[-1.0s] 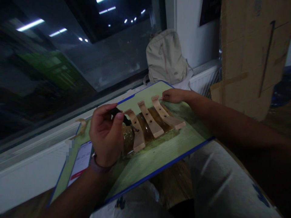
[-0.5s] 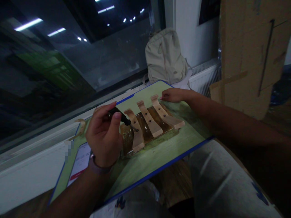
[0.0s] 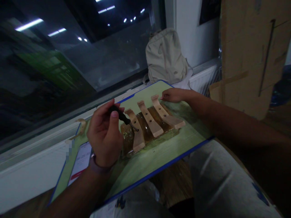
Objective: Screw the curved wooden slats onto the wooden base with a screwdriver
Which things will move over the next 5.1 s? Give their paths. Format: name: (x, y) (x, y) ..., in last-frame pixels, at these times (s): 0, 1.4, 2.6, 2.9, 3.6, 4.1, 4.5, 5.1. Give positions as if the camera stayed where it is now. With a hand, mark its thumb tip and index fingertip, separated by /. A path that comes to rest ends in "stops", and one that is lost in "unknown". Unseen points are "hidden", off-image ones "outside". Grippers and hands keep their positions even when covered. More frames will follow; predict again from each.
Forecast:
small black-handled screwdriver: (123, 117) (124, 120) (119, 124) (119, 124) (120, 118) (121, 119) stops
left hand: (117, 112)/(112, 101) (122, 113)/(116, 109) (118, 110)/(118, 109) (119, 112)/(118, 106) (120, 113)/(116, 102) (116, 111)/(114, 103) (117, 111)/(114, 105) (123, 113)/(114, 109)

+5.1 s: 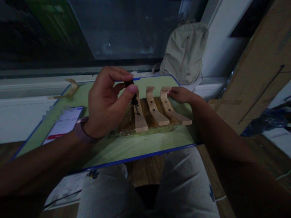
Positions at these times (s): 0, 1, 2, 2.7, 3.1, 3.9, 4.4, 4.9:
left hand: (138, 90)/(133, 80) (139, 88)/(135, 79) (132, 86)/(133, 73) (135, 88)/(128, 77) (134, 86)/(133, 79) (132, 88)/(131, 82) (134, 87)/(132, 78) (133, 86)/(134, 69)

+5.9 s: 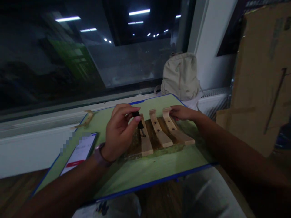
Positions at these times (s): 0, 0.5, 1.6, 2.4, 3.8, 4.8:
small black-handled screwdriver: (140, 123) (138, 121) (141, 120) (142, 114) (138, 119) (138, 118)
left hand: (141, 119)/(140, 111) (139, 116)/(138, 107) (141, 112)/(138, 105) (146, 112)/(149, 109) (137, 125)/(139, 112) (134, 119)/(142, 107)

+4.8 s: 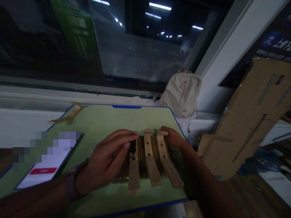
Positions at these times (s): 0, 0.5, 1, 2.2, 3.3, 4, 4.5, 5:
left hand: (128, 145)/(140, 137) (132, 151)/(140, 145) (133, 152)/(138, 146) (134, 154)/(140, 146) (129, 149)/(140, 139) (130, 144)/(138, 135) (130, 147)/(136, 136) (133, 151)/(139, 143)

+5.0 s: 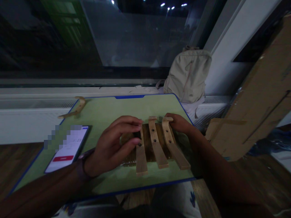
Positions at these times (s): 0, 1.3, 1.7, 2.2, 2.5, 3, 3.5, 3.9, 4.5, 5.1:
left hand: (137, 138)/(142, 130) (138, 135)/(140, 125) (137, 136)/(140, 127) (134, 132)/(136, 124) (138, 134)/(137, 125) (137, 136)/(140, 127) (134, 134)/(137, 121) (137, 137)/(138, 126) (137, 137)/(139, 127) (137, 136)/(140, 125)

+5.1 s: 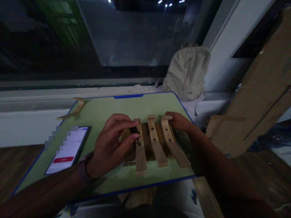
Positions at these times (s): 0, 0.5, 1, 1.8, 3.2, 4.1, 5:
left hand: (136, 135)/(139, 124) (136, 137)/(137, 125) (137, 139)/(135, 128) (131, 136)/(136, 124) (134, 137)/(138, 124) (138, 140)/(141, 126) (138, 141)/(139, 129)

